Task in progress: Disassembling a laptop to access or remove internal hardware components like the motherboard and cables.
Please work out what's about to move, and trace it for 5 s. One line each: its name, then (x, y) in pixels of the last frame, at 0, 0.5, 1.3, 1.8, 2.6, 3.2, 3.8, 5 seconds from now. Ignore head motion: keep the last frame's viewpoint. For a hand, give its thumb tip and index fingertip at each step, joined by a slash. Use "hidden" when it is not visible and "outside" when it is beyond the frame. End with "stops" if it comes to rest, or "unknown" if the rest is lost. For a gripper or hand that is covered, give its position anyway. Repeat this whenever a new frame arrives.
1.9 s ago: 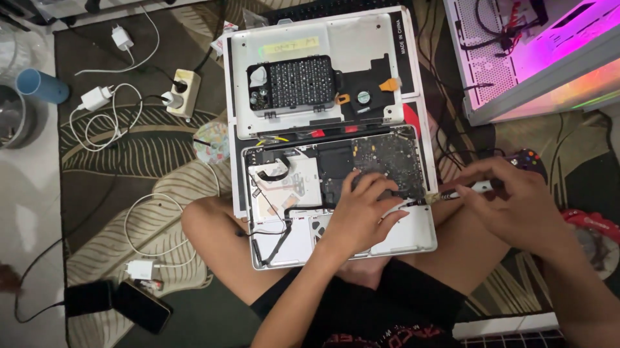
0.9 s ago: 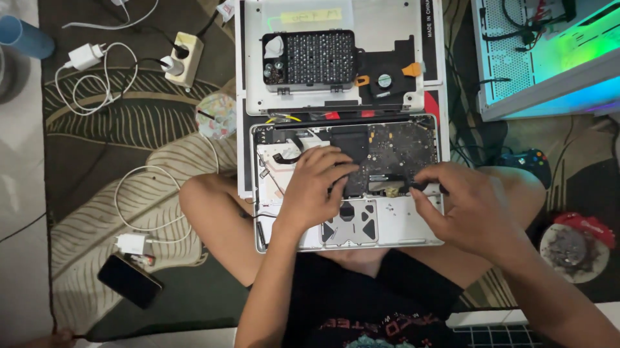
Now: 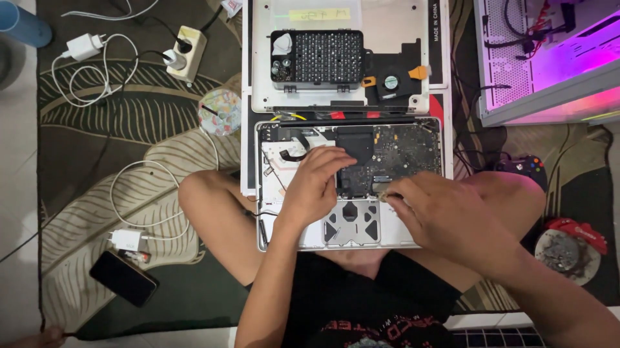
precision screwdriver with taped shaft: (393, 195) (395, 194) (383, 198) (389, 205) (386, 190) (386, 190) (369, 193) (387, 196)
left hand: (329, 184)/(353, 164) (326, 173)/(354, 162) (325, 174)/(353, 166) (327, 176)/(353, 167) (354, 198)/(357, 190) (356, 197)/(358, 190) (352, 195)/(356, 189) (351, 195)/(358, 185)
right hand: (393, 205)/(393, 193) (393, 199)/(396, 190) (382, 202)/(390, 196) (380, 209)/(386, 195) (382, 198)/(385, 168) (384, 196)/(385, 175) (385, 209)/(368, 186) (395, 209)/(379, 186)

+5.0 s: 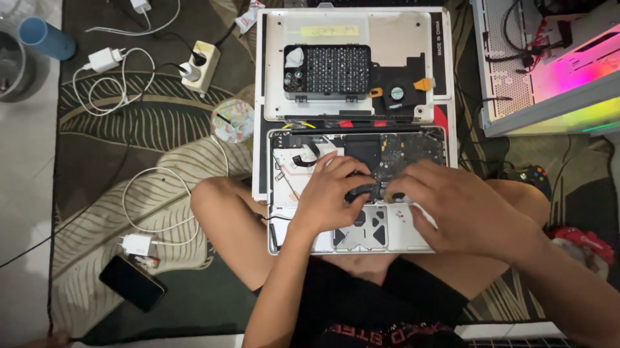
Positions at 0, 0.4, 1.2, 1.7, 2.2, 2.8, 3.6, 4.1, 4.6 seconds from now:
precision screwdriver with taped shaft: (401, 197) (406, 192) (470, 199) (479, 197) (408, 201) (394, 197) (391, 197) (389, 197) (384, 197)
left hand: (364, 196)/(371, 187) (364, 198)/(372, 191) (420, 226)/(409, 212) (409, 219)/(406, 205) (346, 205)/(353, 193) (348, 197)/(352, 193) stops
right hand: (409, 211)/(393, 187) (407, 195)/(410, 179) (482, 195)/(484, 183) (488, 192)/(488, 181) (403, 196)/(403, 191) (390, 196)/(394, 189) (388, 194)/(392, 187) (383, 195)/(386, 187) (376, 200)/(379, 189)

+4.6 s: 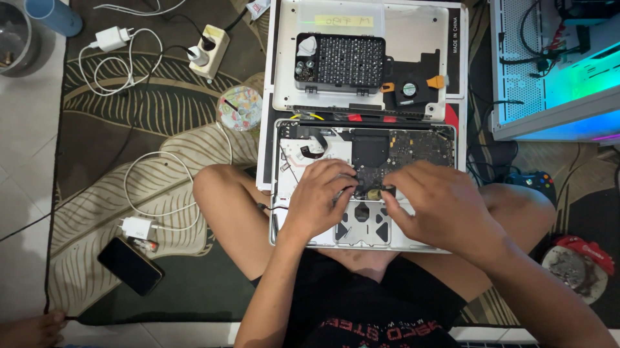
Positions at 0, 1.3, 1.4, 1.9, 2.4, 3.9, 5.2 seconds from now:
precision screwdriver with taped shaft: (390, 191) (359, 190) (359, 191) (372, 191) (366, 185) (368, 189) (381, 191)
right hand: (382, 194)/(386, 183) (361, 201)/(355, 185) (362, 200)/(358, 180) (364, 194)/(369, 175) (369, 193)/(367, 175) (368, 197)/(367, 177) (383, 200)/(382, 179)

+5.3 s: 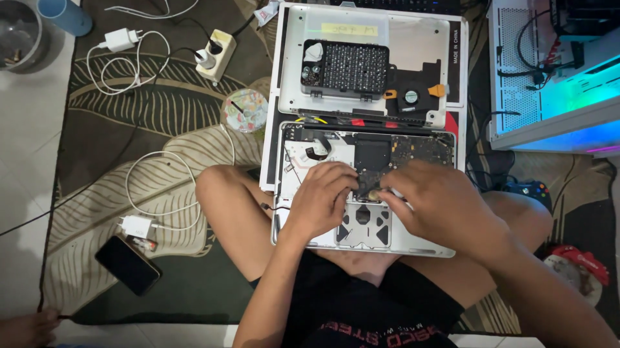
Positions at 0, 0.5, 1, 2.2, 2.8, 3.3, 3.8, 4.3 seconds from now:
precision screwdriver with taped shaft: (387, 194) (391, 191) (390, 193) (466, 205) (481, 214) (470, 200) (434, 192) (428, 189)
left hand: (346, 189)/(357, 190) (352, 199)/(357, 196) (351, 201)/(357, 195) (411, 225)/(404, 219) (413, 226)/(405, 218) (382, 199)/(388, 189) (373, 197)/(384, 189) (377, 197)/(382, 191)
right hand: (390, 199)/(386, 183) (395, 198)/(389, 176) (396, 205)/(389, 179) (478, 206)/(480, 191) (498, 212)/(501, 199) (478, 195)/(486, 185) (439, 189)/(444, 177) (437, 187)/(442, 175)

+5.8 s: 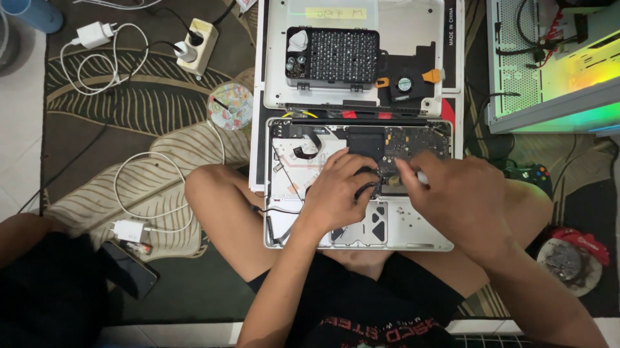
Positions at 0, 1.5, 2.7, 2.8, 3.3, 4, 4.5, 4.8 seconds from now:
precision screwdriver with taped shaft: (413, 178) (467, 197) (439, 224) (434, 226) (412, 241) (416, 247) (416, 250) (416, 253)
left hand: (368, 190)/(375, 184) (379, 196)/(384, 191) (312, 239)/(314, 230) (317, 243)/(318, 235) (334, 250)/(333, 241) (344, 243)/(342, 233) (334, 239)/(336, 221) (333, 240)/(336, 223)
right hand: (406, 160)/(422, 169) (493, 198)/(498, 190) (458, 225)/(464, 222) (449, 227)/(455, 223) (422, 241)/(430, 233) (427, 246)/(435, 238) (428, 251)/(436, 244) (426, 254)/(435, 246)

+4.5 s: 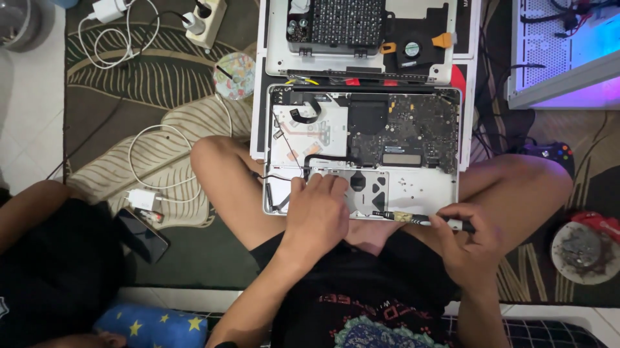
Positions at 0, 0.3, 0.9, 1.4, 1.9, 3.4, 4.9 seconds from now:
precision screwdriver with taped shaft: (423, 219) (423, 222) (419, 223) (414, 220) (410, 219) stops
left hand: (340, 205)/(342, 186) (338, 205)/(342, 189) (321, 205)/(323, 190) (330, 202)/(329, 188) (339, 200)/(329, 189) (333, 205)/(334, 193) (330, 205)/(334, 196)
right hand: (436, 220)/(444, 213) (433, 223)/(444, 215) (430, 224)/(440, 215) (426, 219)/(434, 212) (422, 219)/(430, 211) (420, 220)/(428, 213) (414, 217)/(424, 213)

